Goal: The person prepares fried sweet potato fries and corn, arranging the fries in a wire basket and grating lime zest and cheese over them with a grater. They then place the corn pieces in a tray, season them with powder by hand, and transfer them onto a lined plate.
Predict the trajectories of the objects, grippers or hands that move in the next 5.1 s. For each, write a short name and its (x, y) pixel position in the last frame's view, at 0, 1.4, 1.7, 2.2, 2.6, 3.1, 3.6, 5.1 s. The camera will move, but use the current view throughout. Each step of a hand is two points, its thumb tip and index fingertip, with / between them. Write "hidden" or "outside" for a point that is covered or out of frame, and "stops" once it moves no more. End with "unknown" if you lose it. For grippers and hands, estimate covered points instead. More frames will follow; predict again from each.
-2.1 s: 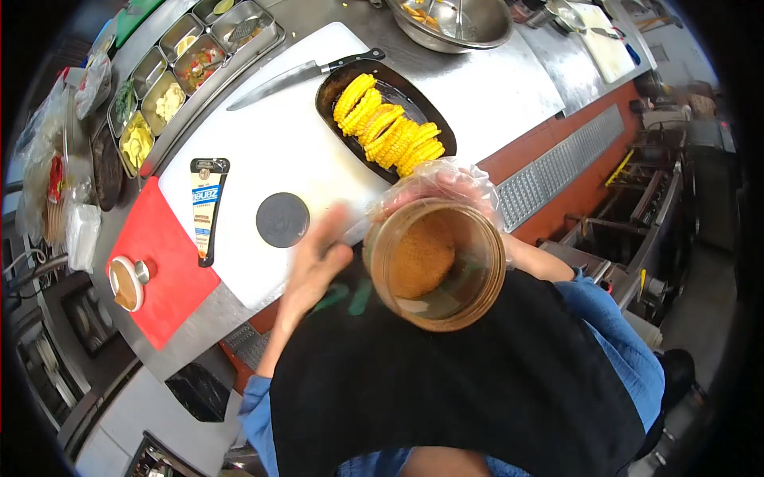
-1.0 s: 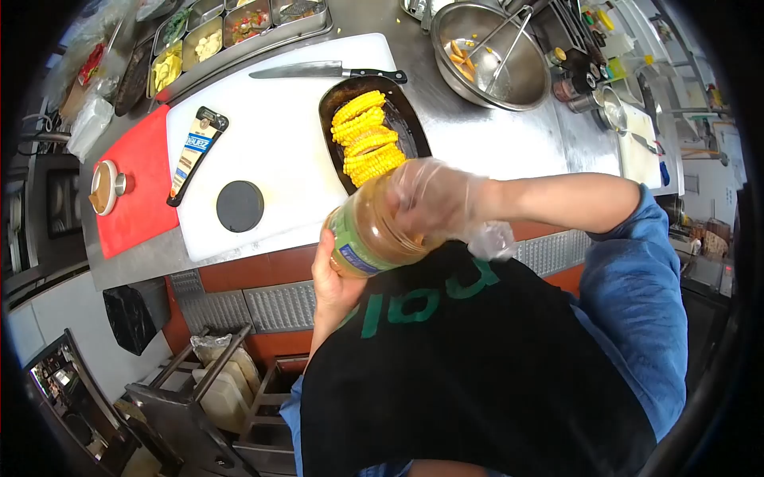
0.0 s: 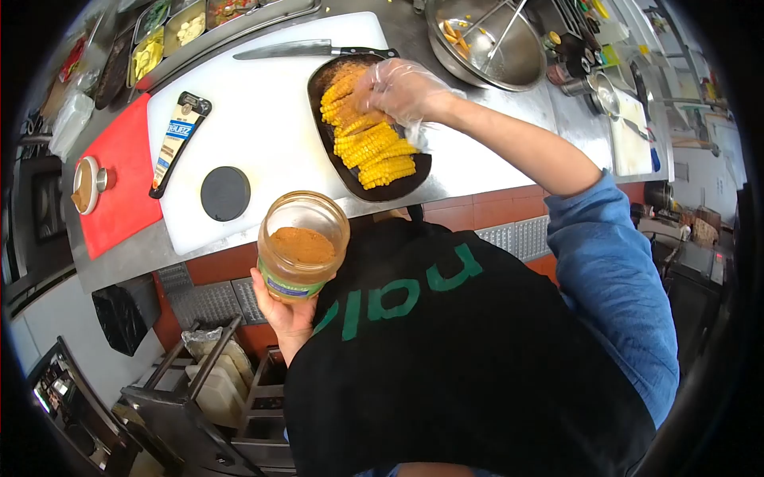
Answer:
clear jar of seasoning powder: (301, 246) (287, 247) (281, 246) (279, 248) (277, 249) (275, 251) (279, 245) (286, 248)
left hand: (247, 271)/(277, 239) (236, 265)/(269, 241) (230, 264)/(263, 241) unknown
right hand: (365, 93)/(360, 92) (397, 162)/(397, 156) (388, 180)/(382, 174) (405, 152)/(402, 144) (368, 160)/(353, 151) (364, 170)/(349, 158) (376, 153)/(372, 133) (354, 78)/(342, 65)

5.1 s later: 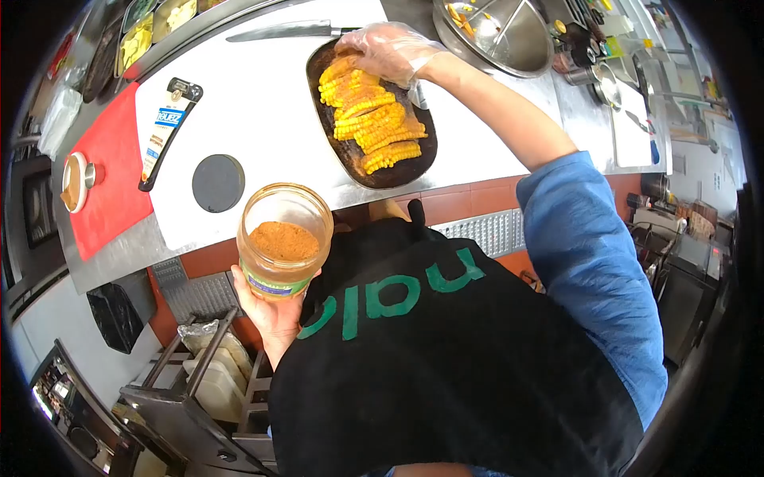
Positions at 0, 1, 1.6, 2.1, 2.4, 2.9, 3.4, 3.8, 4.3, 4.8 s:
yellow corn rib: (341, 67) (335, 46) (357, 65) stops
yellow corn rib: (392, 136) (392, 136) (392, 136) (392, 136) (392, 136) (392, 136) (387, 137) (374, 140) stops
right hand: (356, 58)/(343, 46) (350, 50)/(359, 42) (368, 124)/(369, 111) (356, 57)/(351, 37) (348, 49)/(344, 41) (357, 54)/(364, 45) (406, 142)/(408, 124) (381, 123)/(379, 112) (350, 59)/(350, 40) (417, 131)/(413, 120)

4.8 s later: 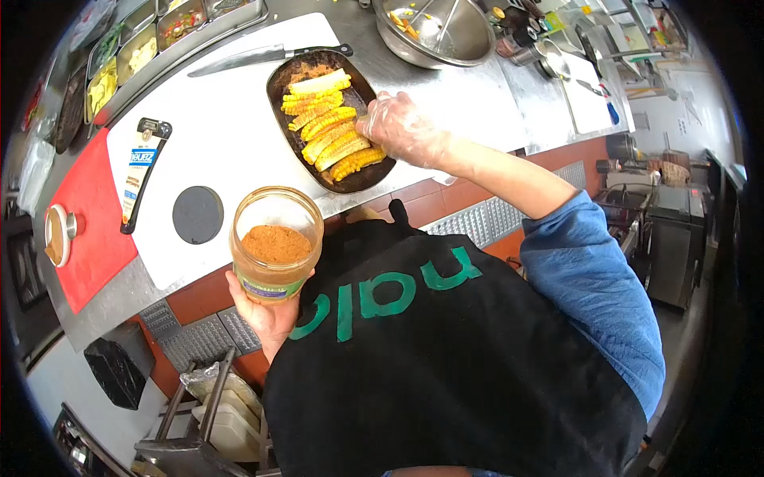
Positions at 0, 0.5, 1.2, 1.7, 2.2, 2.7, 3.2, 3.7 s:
clear jar of seasoning powder: (269, 256) (260, 246) (217, 193) (291, 173) (270, 201) (249, 223) (244, 237) (240, 240)
right hand: (378, 134)/(373, 124) (385, 131)/(388, 129) (312, 52)/(320, 48) (317, 185)/(306, 183) (302, 57)/(304, 53) (326, 58)/(324, 56) (313, 145)/(312, 142) (365, 158)/(355, 155)

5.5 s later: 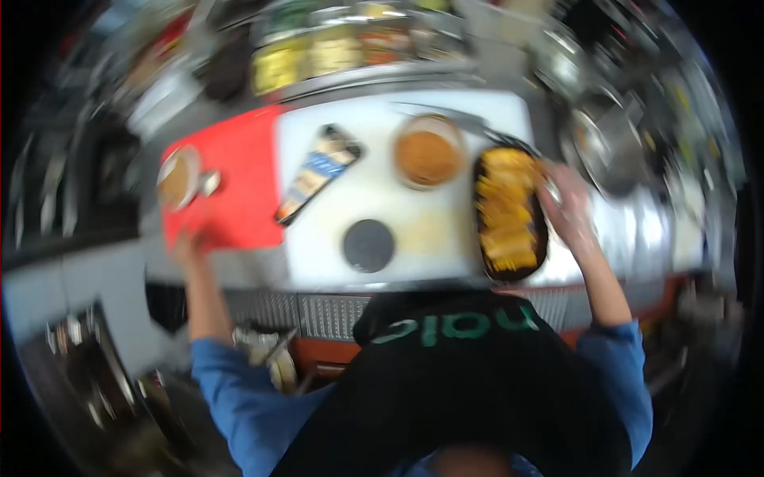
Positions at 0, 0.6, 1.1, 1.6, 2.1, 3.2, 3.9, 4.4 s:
white plate lined with brown paper: (179, 178) (181, 178) (233, 246) (425, 260) (436, 247) (435, 244) stops
yellow corn rib: (506, 159) (503, 162) (512, 158) (467, 224) (443, 219) hidden (449, 221) (449, 221)
yellow corn rib: (515, 183) (515, 183) (515, 183) (515, 183) (515, 183) (423, 240) (442, 237) (442, 237)
left hand: (183, 229)/(187, 226) (178, 175)/(178, 173) (220, 277)/(218, 271) (418, 292)/(392, 282) (454, 278)/(445, 274) (423, 265)/(393, 262) stops
right hand: (539, 185)/(540, 165) (521, 167)/(519, 157) (527, 170)/(528, 157) (478, 255)/(486, 222) (460, 244)/(468, 227) (429, 261)/(435, 241) (505, 205)/(510, 195) (527, 223)/(531, 214)

